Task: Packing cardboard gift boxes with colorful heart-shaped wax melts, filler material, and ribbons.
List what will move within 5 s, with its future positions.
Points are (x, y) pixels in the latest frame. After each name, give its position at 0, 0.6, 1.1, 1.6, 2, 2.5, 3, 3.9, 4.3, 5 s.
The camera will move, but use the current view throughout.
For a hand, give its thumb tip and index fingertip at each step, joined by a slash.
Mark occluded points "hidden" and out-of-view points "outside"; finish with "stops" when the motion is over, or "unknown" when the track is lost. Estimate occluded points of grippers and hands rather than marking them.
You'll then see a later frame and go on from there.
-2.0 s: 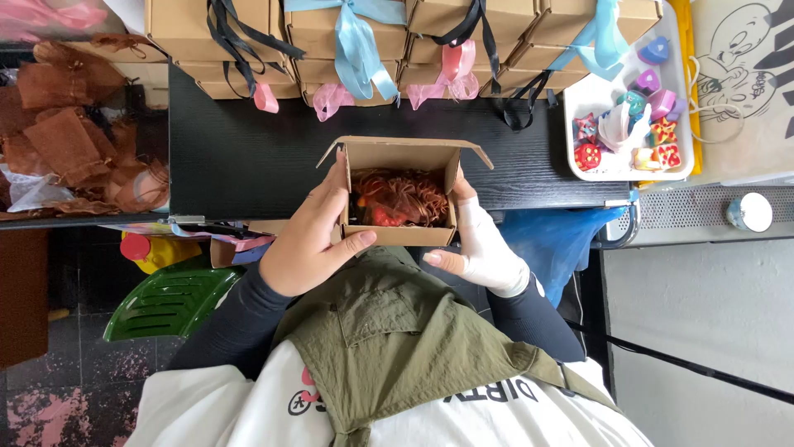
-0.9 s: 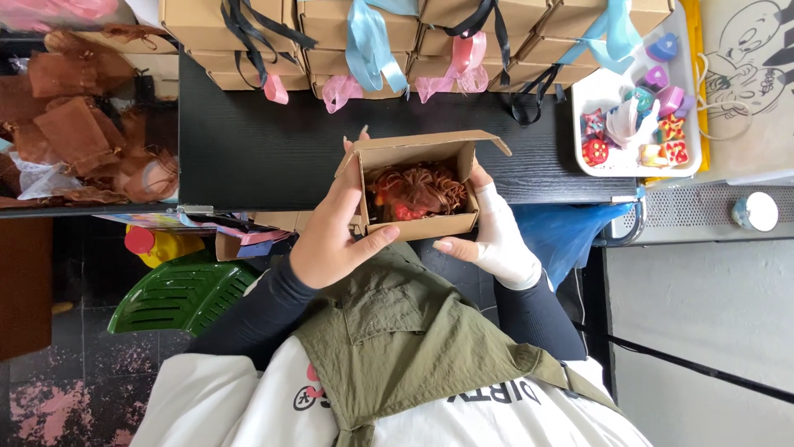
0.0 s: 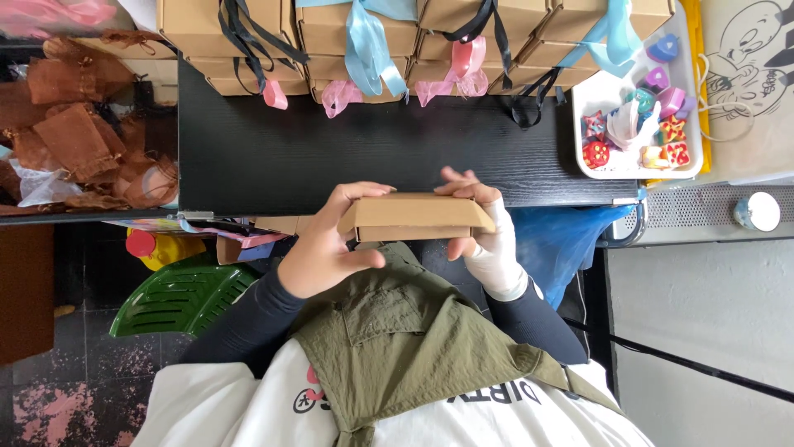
small brown cardboard gift box: (414, 216) (417, 208) (406, 198) (393, 148) (402, 140) stops
light blue satin ribbon: hidden hidden hidden hidden (181, 232) (193, 237) (186, 235) (165, 226) (295, 259) (372, 232)
left hand: (393, 262)/(380, 193) (393, 232)/(353, 149) (368, 219)/(380, 211) (364, 207)/(353, 172) (199, 242)/(164, 242) (175, 233)/(168, 232) (183, 243)/(173, 245) (147, 219)/(134, 213) (293, 314)/(286, 304) (333, 226)/(345, 209)
right hand: (450, 255)/(457, 194) (428, 237)/(487, 140) (432, 223)/(431, 210) (396, 218)/(396, 174) (398, 201)/(402, 162) (397, 200)/(401, 157) (396, 199)/(399, 156) (396, 198)/(401, 155) (398, 221)/(396, 193) (437, 228)/(422, 207)

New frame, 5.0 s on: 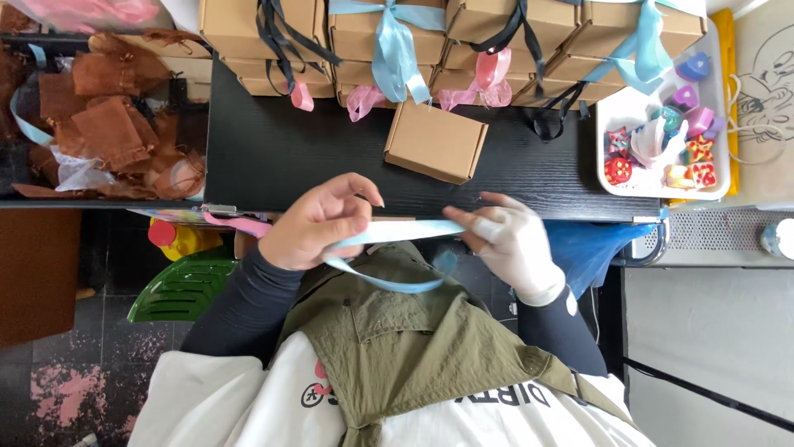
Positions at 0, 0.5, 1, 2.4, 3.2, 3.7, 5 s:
small brown cardboard gift box: (435, 143) (435, 143) (435, 143) (382, 208) (394, 170) (394, 170) (388, 184)
light blue satin ribbon: (397, 232) (441, 212) (368, 212) hidden (481, 180) (426, 228) (490, 188)
left hand: (362, 224)/(373, 208) (297, 224)/(298, 224) (264, 208)/(277, 215) (352, 198)/(387, 183) (378, 170)/(322, 119) (434, 266)/(434, 131) (400, 232)/(416, 172)
right hand: (460, 232)/(447, 210) (614, 195)/(620, 159) (457, 190)/(481, 113) (425, 225)/(406, 236) (540, 162)/(537, 183) (422, 237)/(430, 176) (628, 179)/(637, 145)

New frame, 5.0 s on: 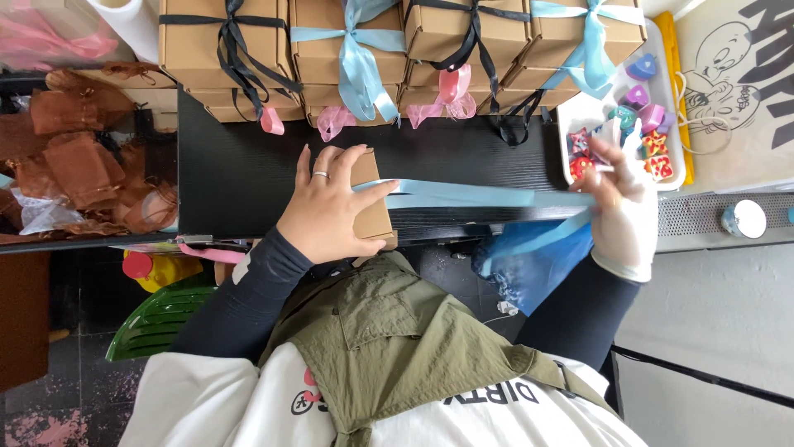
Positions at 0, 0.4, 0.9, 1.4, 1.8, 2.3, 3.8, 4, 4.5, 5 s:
small brown cardboard gift box: (365, 199) (366, 193) (377, 187) (378, 197) (386, 199) (378, 205) (410, 204) (409, 202) (417, 206) (419, 217)
light blue satin ribbon: (465, 195) (475, 211) (354, 220) (386, 208) (401, 189) (395, 178) (395, 202) (404, 200) (407, 206) (409, 220)
left hand: (381, 245)/(392, 185) (394, 242)/(400, 176) (406, 196)/(411, 167) (396, 186)/(374, 131) (386, 188)/(380, 129) (370, 178)/(382, 132) (392, 199)/(393, 151) (395, 195)/(393, 155) (392, 191)/(397, 155) (390, 204)/(388, 164)
right hand: (594, 177)/(600, 144) (596, 262)/(626, 250) (359, 338)/(322, 319) (392, 162)/(399, 131) (418, 173)/(403, 142) (447, 150)/(435, 129) (425, 180)/(434, 173) (433, 202)/(446, 191) (434, 225)/(452, 232) (442, 232)/(440, 250)

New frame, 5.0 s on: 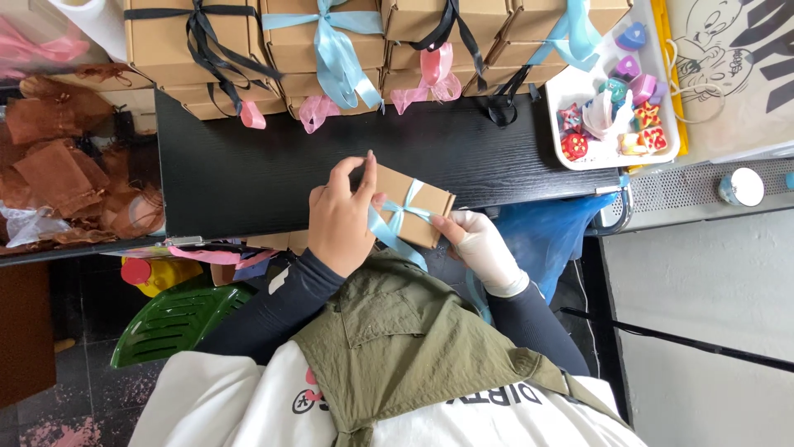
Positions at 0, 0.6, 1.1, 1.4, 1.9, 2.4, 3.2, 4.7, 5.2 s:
small brown cardboard gift box: (408, 207) (433, 224) (499, 173) (450, 166) (399, 204) (382, 188) (384, 187) (391, 183) (391, 183)
light blue satin ribbon: (399, 211) (427, 224) (464, 177) (445, 185) (401, 211) (387, 191) (406, 186) (385, 178) (399, 173)
left hand: (378, 195)/(373, 155) (366, 204)/(375, 174) (392, 262)/(394, 262) (413, 255)/(414, 254) (327, 185)/(358, 174) (365, 190)/(335, 152) (414, 240)/(413, 210) (380, 164)/(374, 159) (400, 179)/(377, 176)
right hand: (434, 221)/(433, 239) (477, 223)/(475, 237) (494, 198)/(462, 207) (471, 192)/(443, 198) (448, 207)/(435, 207) (419, 185)/(445, 201) (422, 162)/(419, 179) (422, 160)/(415, 177) (452, 139)/(464, 166)

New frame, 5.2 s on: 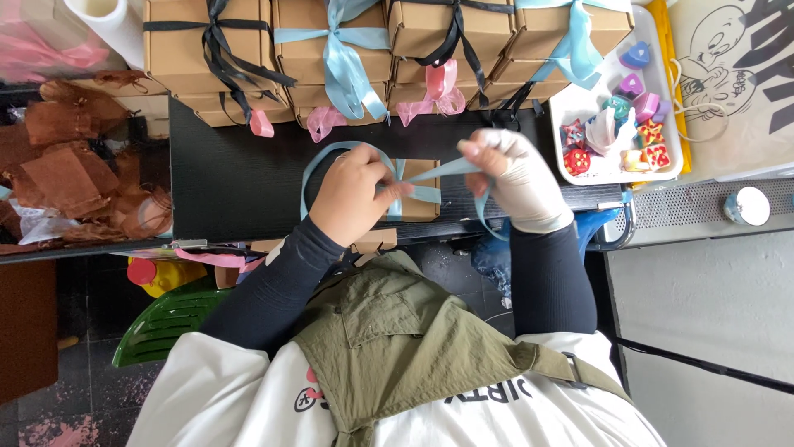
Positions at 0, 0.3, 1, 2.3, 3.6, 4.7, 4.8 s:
small brown cardboard gift box: (401, 190) (404, 190) (401, 187) (379, 180) (386, 182) stops
light blue satin ribbon: (409, 180) (408, 175) (403, 174) (379, 185) (386, 182) (391, 184) (398, 193)
left hand: (410, 186)/(388, 182) (409, 189)/(394, 189) (402, 180)/(394, 182) (372, 201)/(354, 150) (394, 209)/(365, 149) (393, 197)/(378, 158) (399, 190)/(390, 173)
right hand: (463, 148)/(474, 175) (463, 134)/(482, 122) (404, 205)/(411, 191) (419, 211)/(423, 207) (407, 191)/(417, 177) (419, 178)/(425, 153) (414, 190)/(423, 150)

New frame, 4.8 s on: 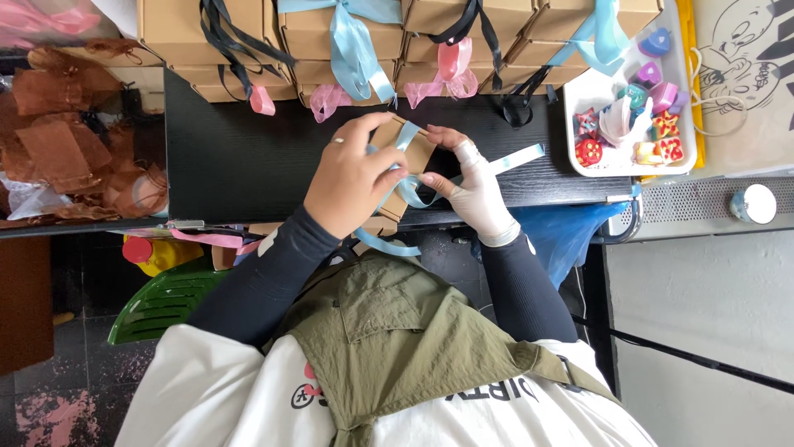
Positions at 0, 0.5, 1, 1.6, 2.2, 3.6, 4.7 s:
light blue satin ribbon: (404, 178) (413, 185) (409, 185) (389, 170) stops
left hand: (406, 175)/(397, 156) (414, 175)/(405, 166) (414, 158)/(406, 149) (363, 173)/(337, 177) (347, 172)/(331, 186) (378, 233)/(374, 229) (372, 164)/(359, 163)
right hand: (421, 176)/(432, 134) (420, 172)/(433, 131) (422, 175)/(434, 124) (408, 195)/(426, 194) (438, 174)/(460, 177) (437, 199)/(398, 159) (434, 196)/(396, 160)

